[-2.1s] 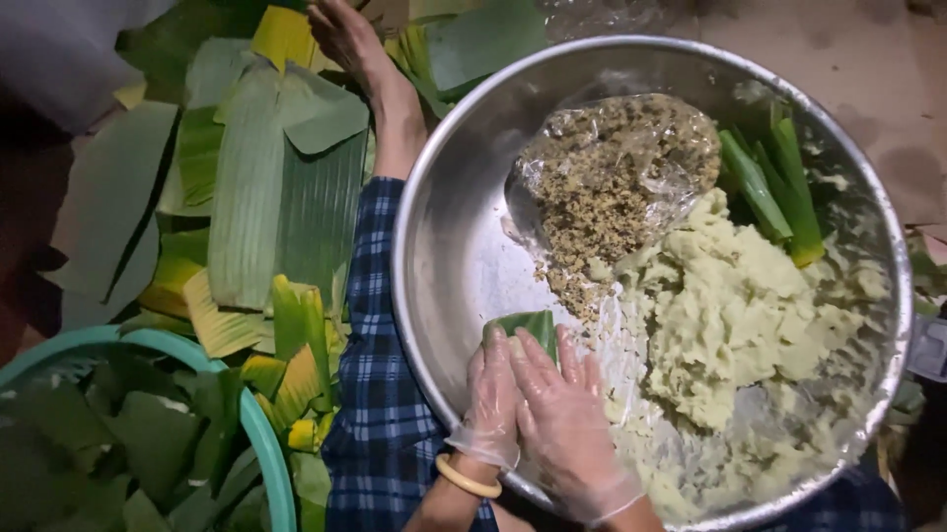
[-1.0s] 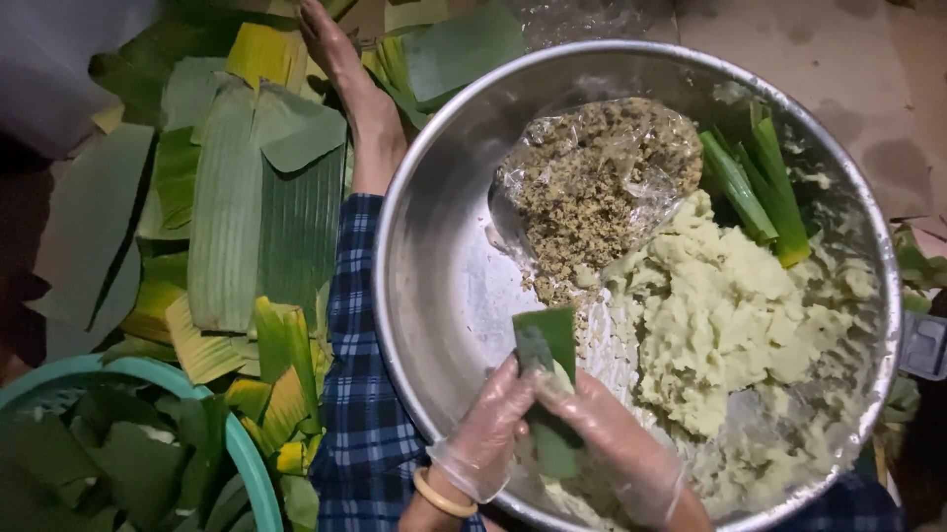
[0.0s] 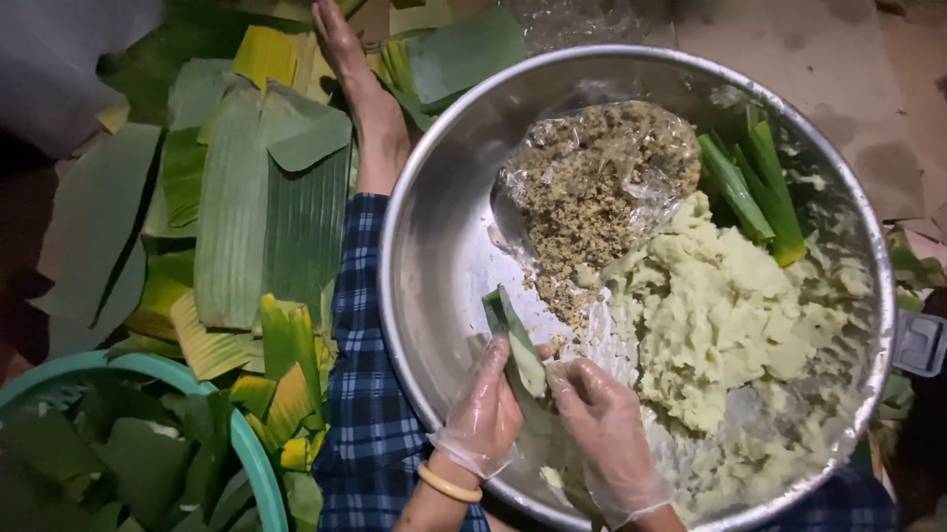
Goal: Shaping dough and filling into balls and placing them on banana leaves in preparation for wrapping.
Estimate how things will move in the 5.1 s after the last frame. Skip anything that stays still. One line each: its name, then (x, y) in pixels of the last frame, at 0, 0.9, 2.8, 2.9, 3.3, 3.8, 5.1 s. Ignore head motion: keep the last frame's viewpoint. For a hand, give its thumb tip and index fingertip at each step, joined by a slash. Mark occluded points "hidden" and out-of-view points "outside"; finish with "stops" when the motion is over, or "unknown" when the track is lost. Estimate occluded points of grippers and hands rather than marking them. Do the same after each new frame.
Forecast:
dark green banana leaf with dough inside: (518, 355) (507, 386) hidden hidden hidden hidden hidden
rectangular green banana leaf piece: (734, 189) (734, 189) (734, 189) (734, 189) (749, 193) (544, 325) (505, 298)
left hand: (499, 342)/(529, 328) (502, 351)/(537, 349) unknown
right hand: (551, 386)/(543, 394) (518, 368)/(488, 393) (713, 322)/(698, 300) (748, 246)/(739, 231) (796, 217)/(794, 209) (584, 381)/(586, 349) (596, 461)/(591, 410)

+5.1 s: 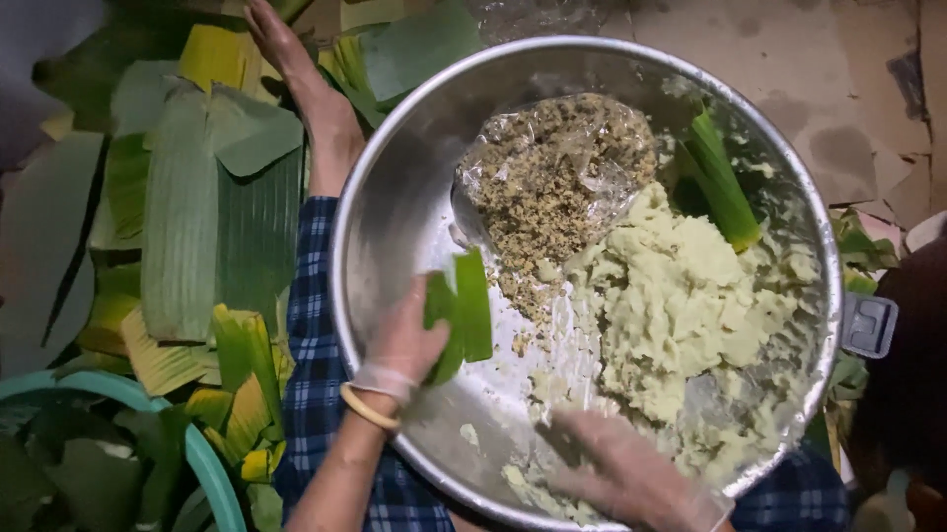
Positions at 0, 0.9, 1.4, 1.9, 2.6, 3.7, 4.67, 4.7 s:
rectangular green banana leaf piece: (460, 310) (467, 321) (442, 309) (442, 309) (442, 309) (458, 325) (541, 366) (541, 368)
pointed banana leaf piece with yellow edge: (722, 180) (712, 150) (500, 314) (516, 333) (549, 355) (608, 308) (572, 263) (572, 263)
left hand: (438, 331)/(437, 279) (443, 305)/(446, 257) (504, 333)/(486, 346) (486, 356)/(501, 331) (522, 380)/(526, 359) (482, 311)/(474, 287) (507, 356)/(513, 314) (508, 358)/(510, 322)
right hand: (549, 474)/(548, 419) (717, 217)/(710, 225) (549, 360)/(551, 319) (565, 350)/(580, 300) (567, 366)/(552, 337) (576, 342)/(611, 311) (551, 356)/(548, 322) (544, 359)/(544, 317)

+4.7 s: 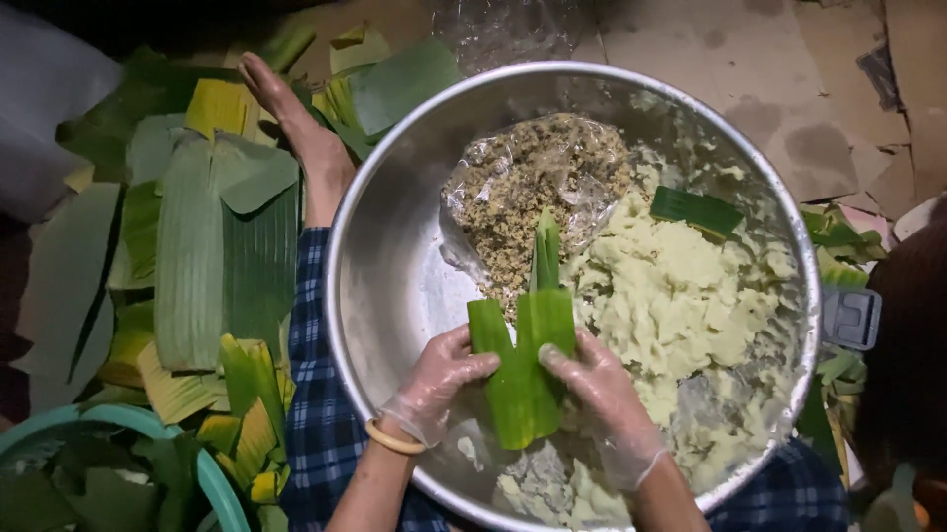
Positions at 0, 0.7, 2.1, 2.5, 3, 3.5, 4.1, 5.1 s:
rectangular green banana leaf piece: (522, 366) (472, 360) (477, 343) (463, 326) (421, 316) (421, 316) (421, 316) (451, 356)
pointed banana leaf piece with yellow edge: (546, 254) (546, 254) (546, 254) (528, 251) (454, 331) (417, 334) (455, 314) (463, 294)
left hand: (502, 363)/(505, 329) (453, 320)/(443, 313) (489, 353)/(489, 345) (484, 381)/(486, 376) (492, 351)/(492, 334) (478, 340)/(467, 318) (455, 342)/(430, 308) (440, 308)/(433, 270)
right hand: (534, 362)/(537, 323) (502, 368)/(511, 364) (557, 343)/(546, 312) (526, 309)/(544, 259) (508, 350)/(498, 336) (468, 343)/(482, 332) (477, 331)/(488, 317) (477, 358)/(469, 324)

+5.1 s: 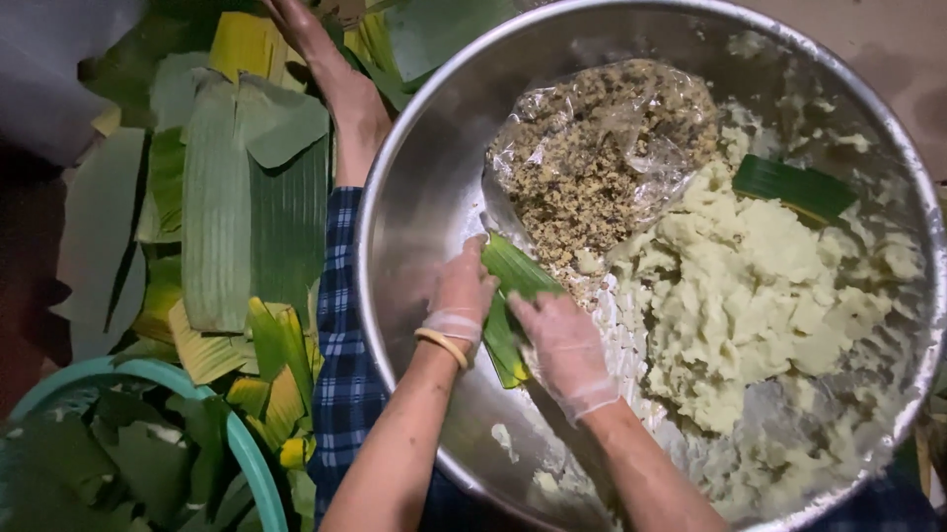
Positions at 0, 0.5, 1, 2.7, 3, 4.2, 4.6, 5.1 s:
rectangular green banana leaf piece: (503, 349) (507, 360) (495, 292) (491, 311) (494, 312) (490, 307) stops
pointed banana leaf piece with yellow edge: (522, 281) (531, 284) (546, 311) stops
left hand: (488, 281)/(481, 238) (496, 304)/(505, 297) (504, 342)/(521, 314) (523, 372)/(526, 357) (520, 359)/(523, 359) (519, 354)/(523, 354) (522, 331)/(516, 363) (510, 361)/(526, 348)
right hand: (526, 337)/(519, 300) (516, 352)/(520, 317) (606, 293)/(596, 288) unknown

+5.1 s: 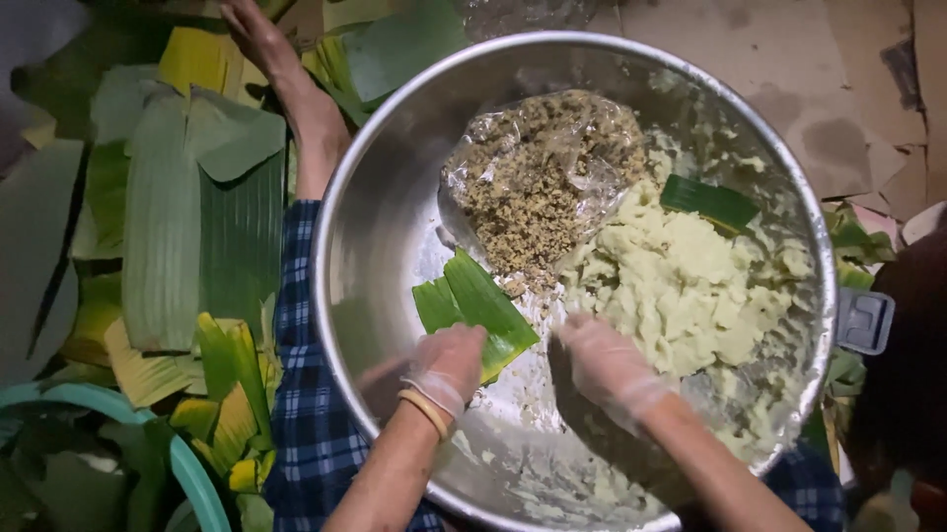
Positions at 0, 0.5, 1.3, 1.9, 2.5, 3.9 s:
pointed banana leaf piece with yellow edge: (490, 310) (487, 309) (463, 274) stops
pale green dough ball: hidden hidden (594, 421) (513, 356) (504, 326) (500, 315)
left hand: (460, 359)/(474, 346) (477, 333)/(468, 358) (538, 320)/(548, 316) (513, 314)/(521, 289) (490, 314)/(501, 289) (467, 283)/(511, 271)
right hand: (584, 359)/(554, 339) (589, 504)/(590, 494) (577, 441)/(584, 443) (506, 380)/(526, 295) (522, 356)/(521, 316) (508, 329)/(504, 312)

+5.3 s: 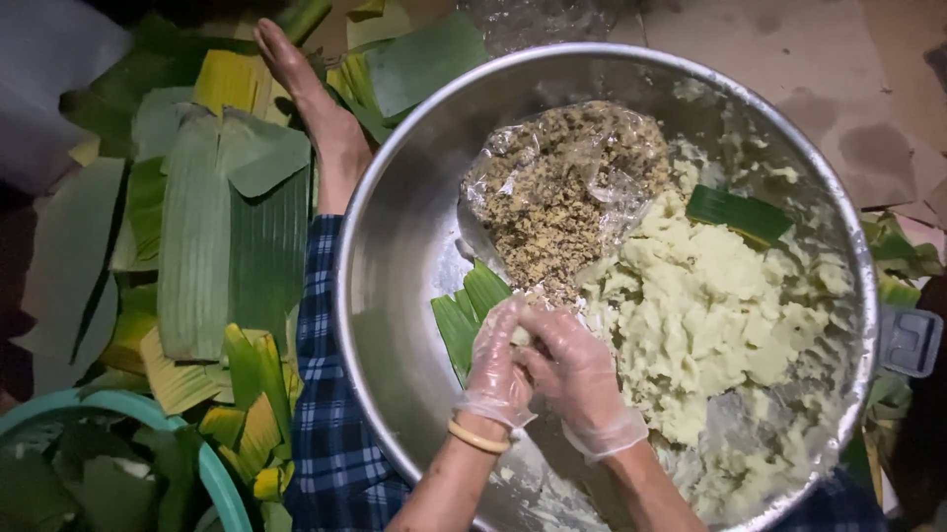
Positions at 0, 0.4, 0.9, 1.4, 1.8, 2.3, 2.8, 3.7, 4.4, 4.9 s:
rectangular green banana leaf piece: (456, 331) (456, 331) (456, 331) (456, 331) (474, 345) (482, 341) (466, 332) (460, 356) (465, 360) (448, 352)
pointed banana leaf piece with yellow edge: (487, 291) (487, 291) (487, 291) (487, 291) (487, 291) (506, 305) (485, 303) (488, 314) (475, 316) (494, 329)
pale green dough ball: (519, 328) (501, 329) (522, 345) (507, 344) (491, 337) (499, 335) (495, 338) (488, 345) (494, 353) (489, 356)
left hand: (511, 301)/(514, 297) (493, 300)/(489, 286) (479, 299)/(520, 282) (411, 318)/(407, 296) (446, 326)/(438, 324) (465, 336)/(460, 313) (473, 319)/(483, 313) (456, 328)/(487, 324) (463, 314)/(499, 318) (464, 311)/(505, 310)
right hand: (513, 353)/(508, 319) (579, 303)/(587, 288) (512, 329)/(506, 311) (494, 353)/(493, 309) (486, 348)/(486, 318) (491, 334)/(490, 312) (481, 341)/(471, 312) (537, 421)/(475, 363) (518, 369)/(512, 352) unknown

